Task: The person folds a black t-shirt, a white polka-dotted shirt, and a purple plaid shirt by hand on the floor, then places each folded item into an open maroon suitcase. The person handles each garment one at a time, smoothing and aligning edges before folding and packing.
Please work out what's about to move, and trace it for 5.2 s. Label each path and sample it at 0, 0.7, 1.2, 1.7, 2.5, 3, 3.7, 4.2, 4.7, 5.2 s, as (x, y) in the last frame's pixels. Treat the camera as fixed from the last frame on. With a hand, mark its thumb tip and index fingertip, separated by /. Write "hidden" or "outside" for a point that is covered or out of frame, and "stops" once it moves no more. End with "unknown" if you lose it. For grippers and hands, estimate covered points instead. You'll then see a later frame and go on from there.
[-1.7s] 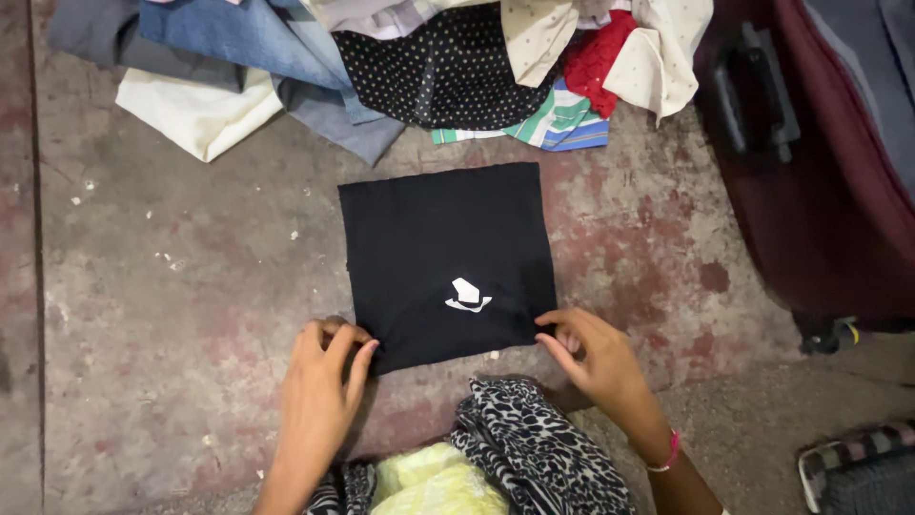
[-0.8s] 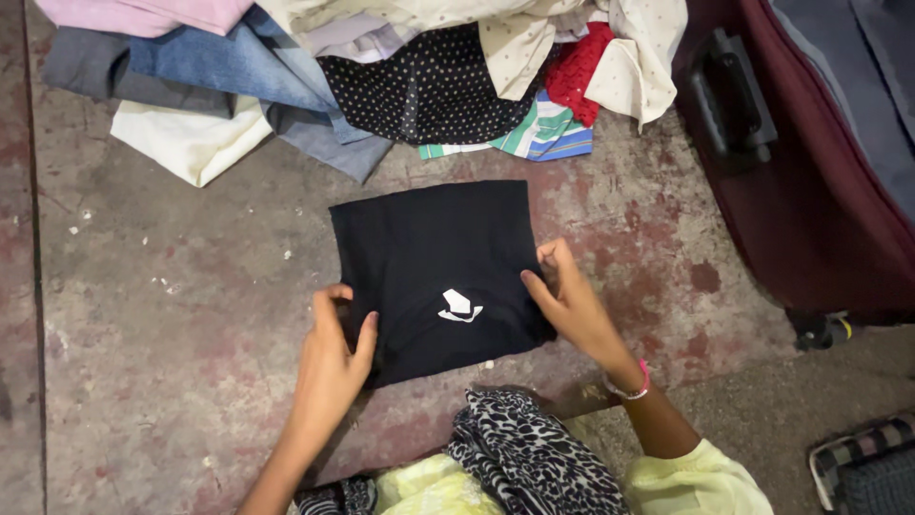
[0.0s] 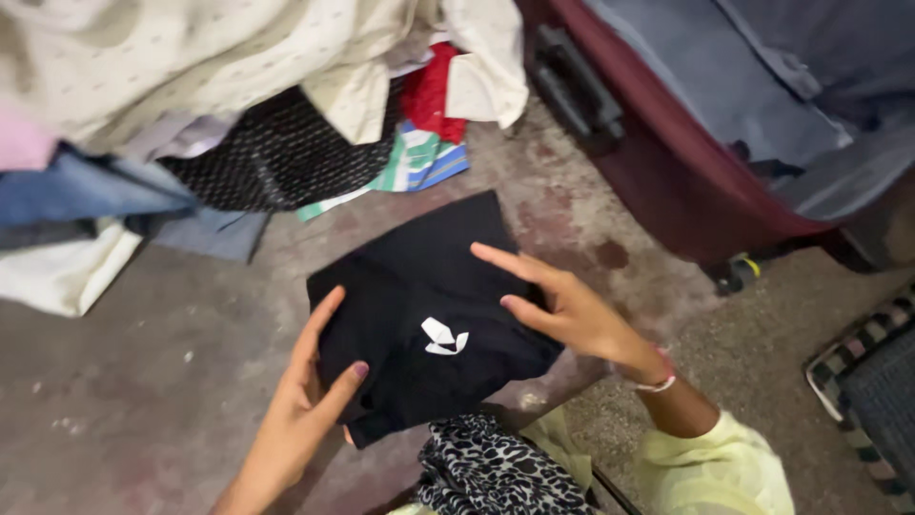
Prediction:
folded black t-shirt: (429, 318) (897, 82) (851, 109) (806, 110) (765, 108) (777, 150) (773, 155) (782, 167) (827, 115) (827, 115)
left hand: (366, 373)/(339, 294) (789, 40)/(780, 39) (777, 88)/(805, 59) (673, 139)/(711, 63) (693, 105)/(697, 105) (703, 107)/(699, 107) (690, 113)/(704, 111) (707, 144)/(717, 138) (696, 115)/(744, 36) (241, 77)/outside
right hand: (510, 309)/(482, 252) (899, 112)/outside (854, 171)/(887, 131) (770, 212)/(775, 180) (729, 214)/(753, 230) (780, 140)/(809, 144) (781, 163)/(802, 161) (766, 161)/(773, 154) (721, 114)/(726, 73) (363, 109)/outside

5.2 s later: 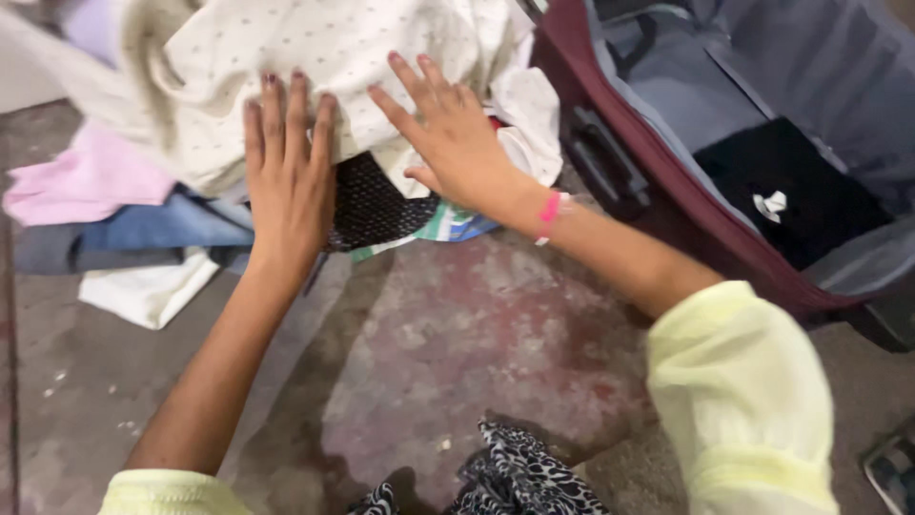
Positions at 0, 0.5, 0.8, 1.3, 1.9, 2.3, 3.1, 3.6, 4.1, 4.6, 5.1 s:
white polka-dotted shirt: (329, 64) (322, 83) (415, 272) (370, 337) (388, 333) (448, 344) (490, 300) (583, 288) (366, 326) (343, 349) (346, 346)
left hand: (315, 151)/(323, 92) (311, 188)/(311, 154) (404, 399)/(390, 339) (216, 386)/(219, 351) (350, 406)/(361, 353) (413, 399)/(396, 340) (421, 298)/(430, 270) (384, 198)/(409, 143) (123, 359)/(101, 310) (131, 390)/(112, 348) (356, 501)/(354, 459)
right hand: (410, 175)/(370, 87) (413, 159)/(383, 132) (474, 330)/(451, 306) (488, 352)/(463, 292) (490, 279)/(472, 272) (552, 255)/(537, 248) (608, 139)/(604, 134) (668, 238)/(666, 197) outside (493, 383)/(492, 351) (519, 321)/(515, 279)

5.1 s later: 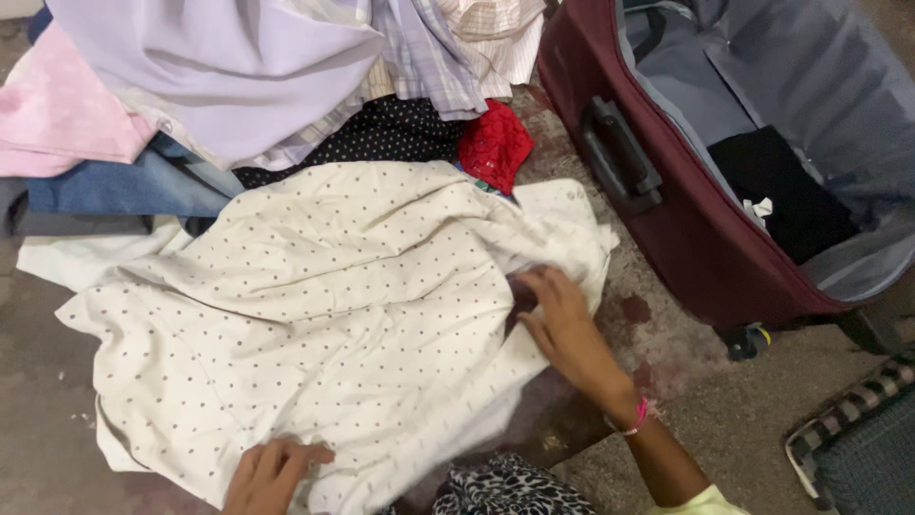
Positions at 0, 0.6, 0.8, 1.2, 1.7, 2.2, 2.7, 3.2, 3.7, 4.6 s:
white polka-dotted shirt: (343, 322) (357, 311) (341, 306) (330, 304) (322, 300) (345, 307) (331, 309) (344, 308) (360, 338) (372, 343)
left hand: (326, 489)/(329, 444) outside/(305, 455) outside/(302, 454) (226, 493)/(240, 445) (188, 485)/(202, 439) (207, 494)/(219, 463) (198, 505)/(215, 445) (219, 483)/(221, 445) outside/(215, 496) (175, 514)/(181, 488)
right hand: (523, 315)/(524, 274) (568, 255)/(564, 188) (563, 235)/(552, 172) (550, 220)/(544, 177) (547, 202)/(543, 186) (639, 240)/(625, 232) (569, 202)/(546, 179) (561, 280)/(550, 262) (675, 309)/(654, 294) (629, 296)/(639, 265)

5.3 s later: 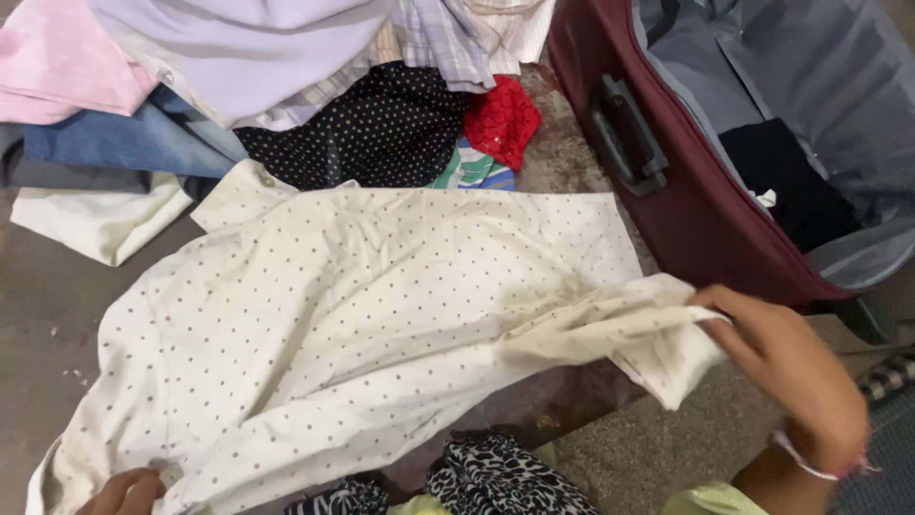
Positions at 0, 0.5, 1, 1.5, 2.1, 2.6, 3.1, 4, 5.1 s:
white polka-dotted shirt: (372, 329) (366, 343) (379, 338) (390, 326) (352, 308) (368, 329) (377, 327) (373, 369) (318, 320)
left hand: (156, 490)/(156, 476) (148, 510)/(166, 492) (169, 346)/(162, 310) (255, 242)/(212, 219) outside (182, 428)/(193, 394) (171, 269)/(128, 247) (113, 452)/(117, 389) (46, 302)/(7, 310)
right hand: (701, 320)/(690, 301) (807, 361)/(797, 360) (591, 239)/(588, 221) (615, 213)/(614, 194) (591, 135)/(589, 124) (584, 150)/(583, 139) (564, 184)/(566, 161) (626, 283)/(616, 260) (564, 151)/(569, 149)

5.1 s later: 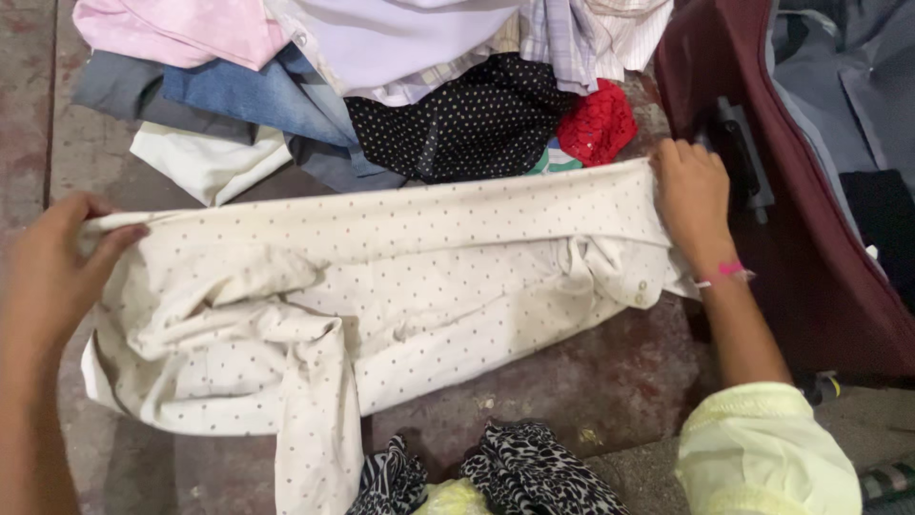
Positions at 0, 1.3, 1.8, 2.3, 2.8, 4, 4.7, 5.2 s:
white polka-dotted shirt: (379, 293) (407, 284) (411, 299) (417, 290) (405, 282) (403, 297) (409, 308) (408, 294)
left hand: (139, 235)/(105, 237) (423, 370)/(424, 342) (409, 444)/(412, 413) (403, 361)/(410, 328) (418, 334)/(418, 286) (431, 385)/(429, 347) (396, 416)/(418, 378) (390, 285)/(386, 268)
right hand: (653, 162)/(659, 160) (744, 294)/(757, 274) (693, 361)/(678, 321) (643, 272)/(647, 238) (667, 241)/(678, 214) (627, 321)/(636, 300) (773, 357)/(770, 332) (706, 251)/(705, 243)

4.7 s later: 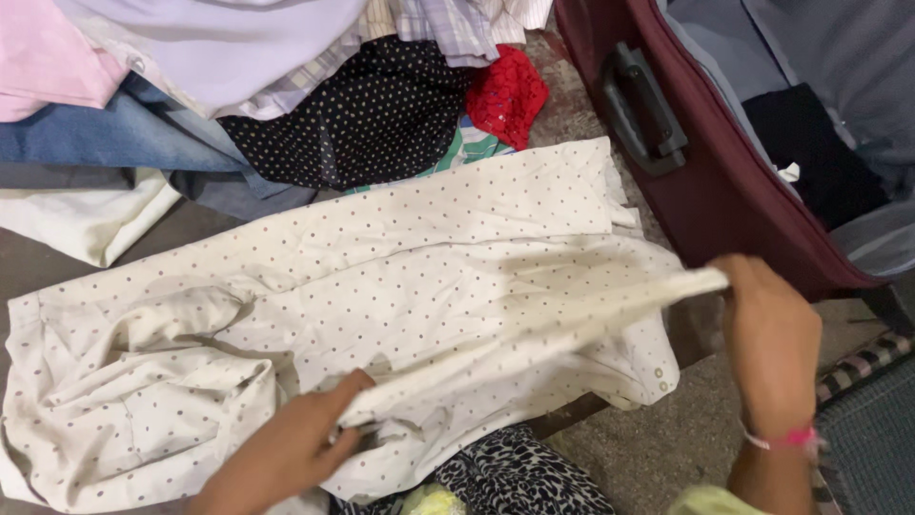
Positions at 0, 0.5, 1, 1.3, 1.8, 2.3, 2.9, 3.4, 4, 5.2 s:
white polka-dotted shirt: (343, 322) (343, 307) (350, 309) (350, 312) (348, 326) (361, 322) (345, 312) (289, 359) (295, 341) (360, 293)
left hand: (355, 433)/(373, 389) (321, 301)/(316, 284) (322, 305)/(310, 282) (263, 369)/(272, 347) (297, 451)/(222, 449) (310, 493)/(287, 479) (290, 484)/(311, 445) (235, 479)/(239, 452) (369, 466)/(362, 406) (87, 277)/(90, 264)
right hand: (719, 293)/(712, 270) (642, 198)/(640, 191) (619, 202)/(624, 182) (557, 262)/(557, 237) (476, 373)/(476, 340) (438, 393)/(432, 365) outside/(318, 475) (464, 443)/(450, 441) (502, 386)/(492, 346) (571, 166)/(566, 148)

